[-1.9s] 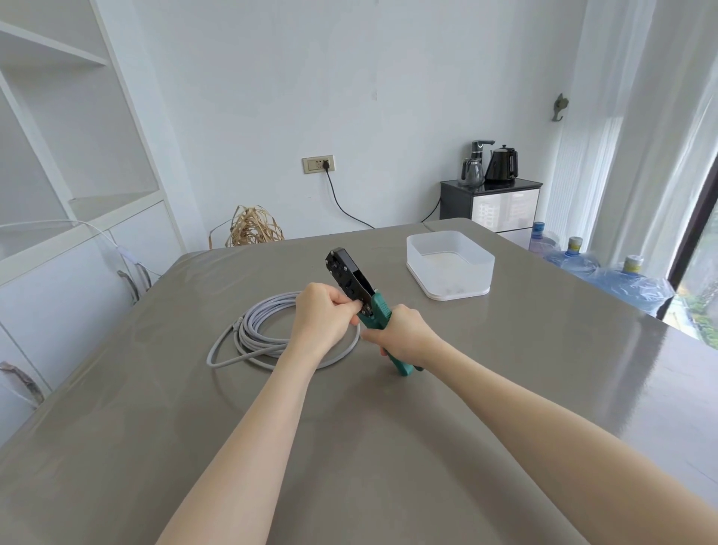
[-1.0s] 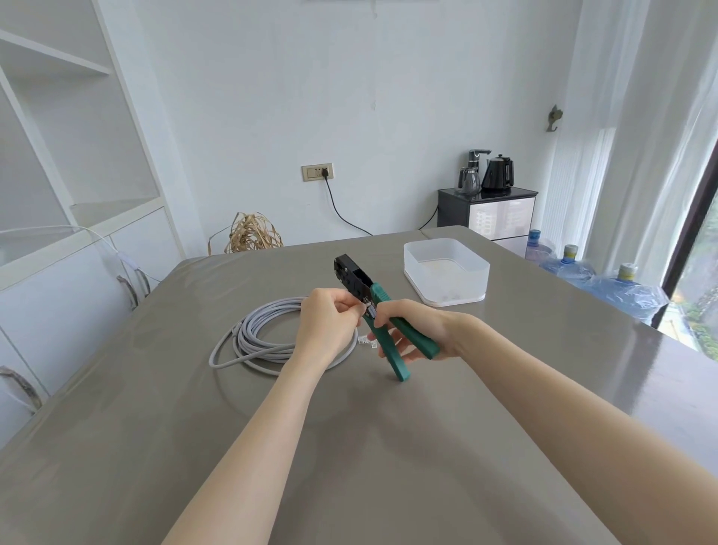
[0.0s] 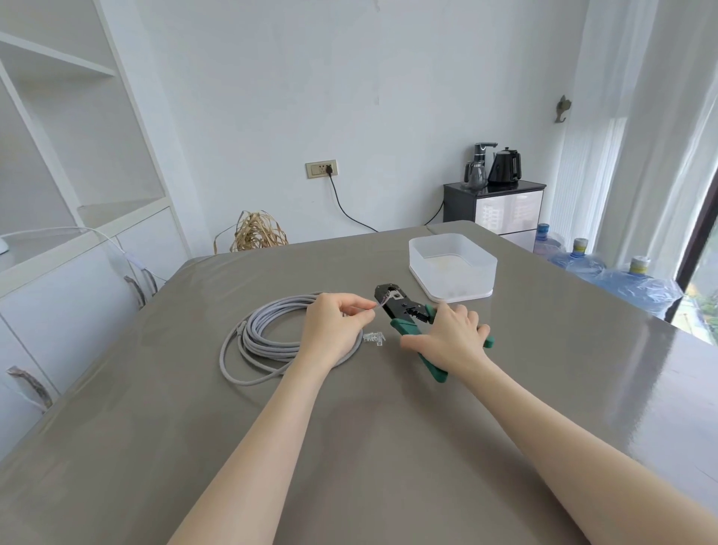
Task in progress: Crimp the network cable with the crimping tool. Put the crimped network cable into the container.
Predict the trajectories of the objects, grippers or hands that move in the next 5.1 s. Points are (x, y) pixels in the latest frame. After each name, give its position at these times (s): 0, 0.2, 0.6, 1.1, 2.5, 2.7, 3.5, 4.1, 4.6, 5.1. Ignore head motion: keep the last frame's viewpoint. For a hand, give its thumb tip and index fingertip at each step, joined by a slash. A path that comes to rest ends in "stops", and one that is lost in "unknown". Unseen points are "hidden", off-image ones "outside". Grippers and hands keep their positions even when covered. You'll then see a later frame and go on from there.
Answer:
green-handled crimping tool: (415, 319) (418, 332) (422, 331) (422, 333) (432, 338) stops
left hand: (372, 308)/(378, 304) (373, 312)/(379, 307) (379, 312)/(385, 310) (380, 323)/(387, 322) (397, 334)/(387, 332) (392, 332)/(392, 331) (380, 327)/(383, 327) (381, 309)/(389, 300) (384, 313)/(392, 304) (379, 311)/(384, 300)
right hand: (400, 338)/(433, 326) (405, 350)/(434, 337) (405, 350)/(435, 338) (405, 347)/(435, 339) (406, 331)/(399, 328) (404, 330)/(397, 327) (419, 320)/(420, 317) (452, 259)/(448, 258) (448, 260)/(441, 259) (387, 306)/(383, 306)

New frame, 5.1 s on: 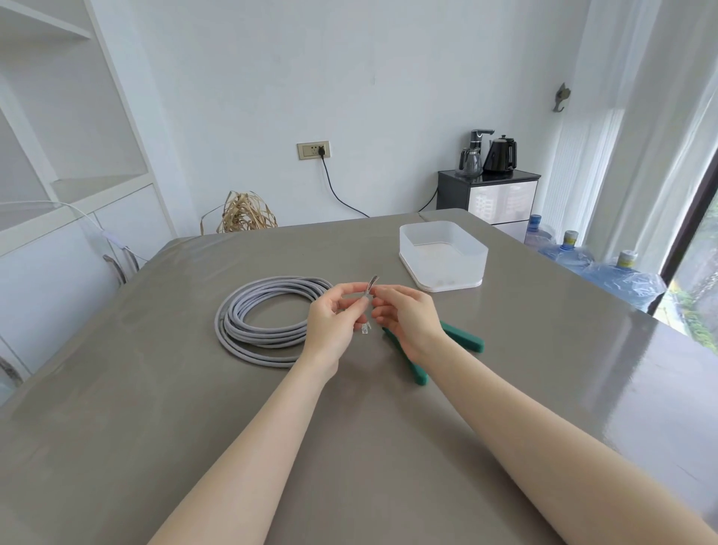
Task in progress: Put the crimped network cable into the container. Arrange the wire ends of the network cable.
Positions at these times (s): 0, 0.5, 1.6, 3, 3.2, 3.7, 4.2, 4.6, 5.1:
left hand: (366, 299)/(371, 287) (373, 303)/(378, 287) (358, 293)/(361, 295) (364, 301)/(372, 296) (362, 298)/(371, 300) (353, 296)/(359, 304) (360, 302)/(364, 303) (358, 295)/(359, 301) (354, 291)/(354, 294)
right hand: (374, 294)/(369, 294) (378, 296)/(377, 302) (374, 304)/(375, 307) (369, 299)/(373, 308) (365, 299)/(372, 311) (377, 300)/(372, 305) (373, 304)/(375, 305) (371, 306)/(383, 306) (362, 313)/(359, 304)

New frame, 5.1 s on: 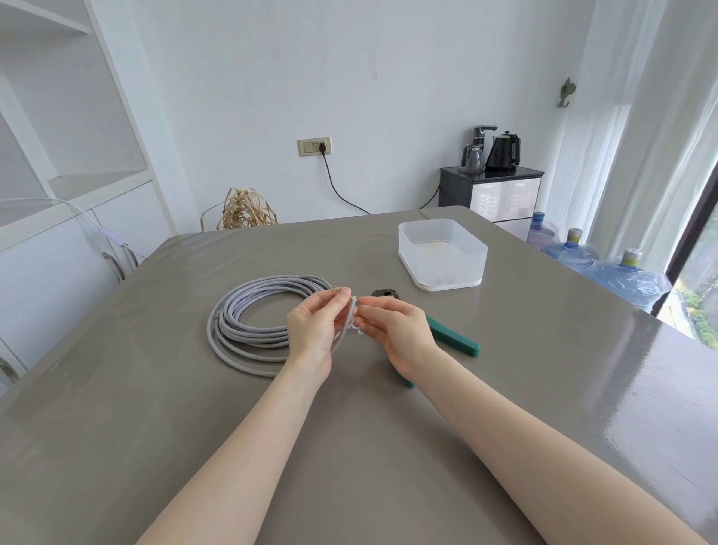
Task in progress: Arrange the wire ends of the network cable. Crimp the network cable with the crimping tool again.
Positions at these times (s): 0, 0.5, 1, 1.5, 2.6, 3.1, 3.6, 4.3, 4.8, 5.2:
green-handled crimping tool: (409, 329) (409, 329) (409, 329) (409, 329) (409, 329) (409, 329) (409, 329) (401, 323) (376, 289) (376, 282)
left hand: (349, 291)/(348, 293) (348, 290)/(347, 293) (348, 298)/(351, 298) (355, 305)/(352, 301) (364, 307)/(368, 310) (363, 304)/(361, 314) (351, 301)/(351, 310) (347, 303)/(347, 313) (343, 297)/(343, 308) (345, 293)/(344, 305)
right hand: (357, 312)/(354, 304) (343, 304)/(340, 306) (351, 309)/(349, 303) (357, 309)/(355, 304) (364, 304)/(364, 302) (361, 304)/(361, 302) (372, 310)/(396, 298) (390, 328)/(420, 321) (361, 272)/(376, 296) (373, 284)/(369, 292)

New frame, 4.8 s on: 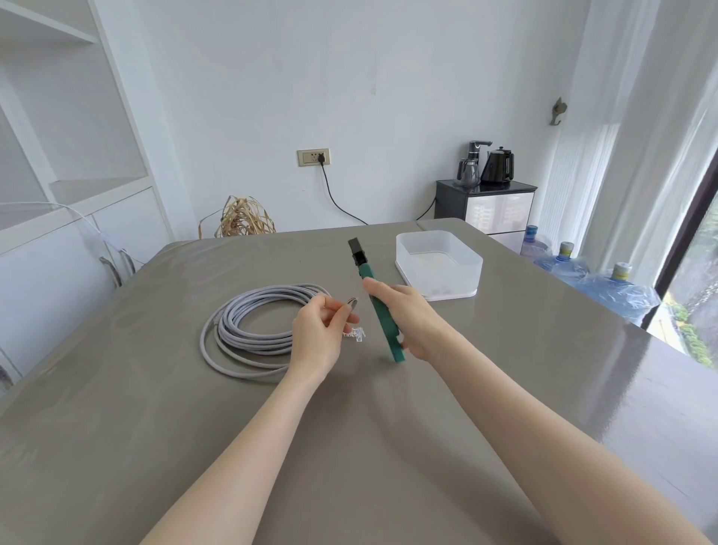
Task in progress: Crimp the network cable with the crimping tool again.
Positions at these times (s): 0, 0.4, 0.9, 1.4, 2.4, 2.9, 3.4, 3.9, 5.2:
left hand: (343, 305)/(343, 316) (345, 302)/(344, 313) (357, 298)/(355, 308) (358, 300)/(355, 309) (356, 306)/(354, 314) (357, 304)/(355, 311) (359, 305)/(355, 313) (356, 307)/(353, 314) (354, 308)/(352, 314)
right hand: (362, 281)/(376, 305) (372, 293)/(369, 301) (387, 336)/(369, 312) (367, 348)/(371, 328) (364, 351)/(375, 339) (366, 350)/(376, 339) (364, 348)/(376, 339) (364, 347)/(377, 337) (360, 344)/(379, 336)

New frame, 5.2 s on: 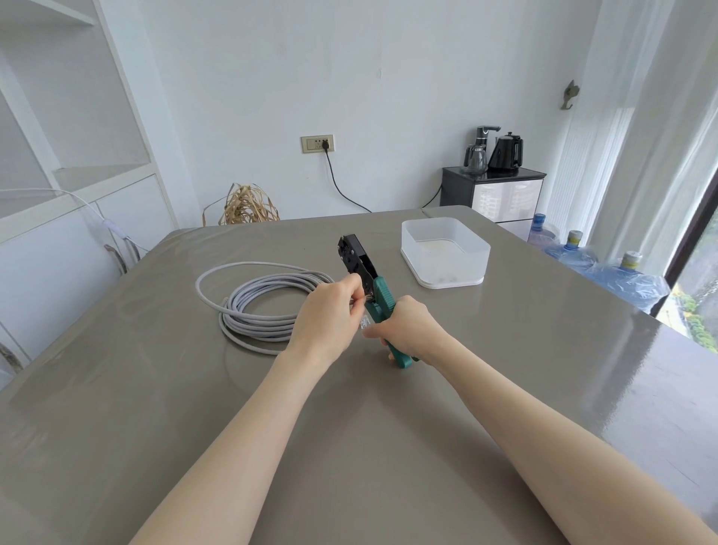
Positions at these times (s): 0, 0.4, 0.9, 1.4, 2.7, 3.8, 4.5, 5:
green-handled crimping tool: (376, 297) (377, 297) (380, 296) (381, 295) (388, 292) (382, 292) (405, 283) (409, 292)
left hand: (359, 295)/(357, 300) (357, 296)/(356, 302) (349, 301)/(345, 310) (358, 299)/(350, 303) (353, 304)/(380, 290) (359, 292)/(372, 296) (354, 309)/(370, 307) (338, 319)/(358, 318)
right hand: (365, 331)/(384, 323) (372, 324)/(383, 323) (372, 323)/(383, 321) (380, 327)/(388, 320) (386, 296)/(377, 319) (385, 295)/(368, 323) (389, 282)/(402, 296) (399, 303)/(426, 309)

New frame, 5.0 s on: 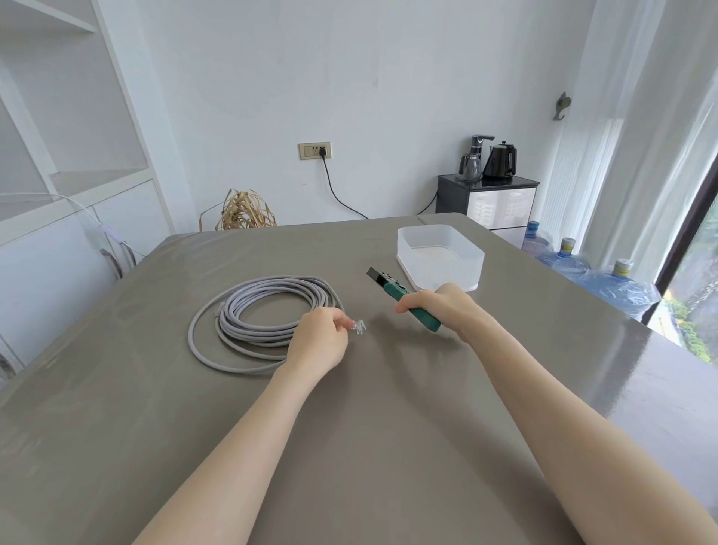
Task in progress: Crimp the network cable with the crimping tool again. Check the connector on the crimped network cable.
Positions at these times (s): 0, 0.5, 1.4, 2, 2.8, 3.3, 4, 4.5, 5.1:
green-handled crimping tool: (404, 298) (400, 318) stops
left hand: (334, 325)/(354, 324) (338, 327)/(357, 325) (344, 310)/(364, 295) (356, 309)/(359, 293) (365, 317)/(368, 304) (371, 319)/(361, 308) (362, 305)/(358, 299) (364, 305)/(358, 297) (362, 314)/(357, 311)
right hand: (395, 308)/(421, 315) (387, 334)/(421, 326) (367, 318)/(353, 310) (355, 322)/(356, 302) (371, 308)/(370, 302) (357, 310)/(359, 300) (365, 303)/(369, 296) (364, 306)/(368, 307) (363, 311)/(364, 310)

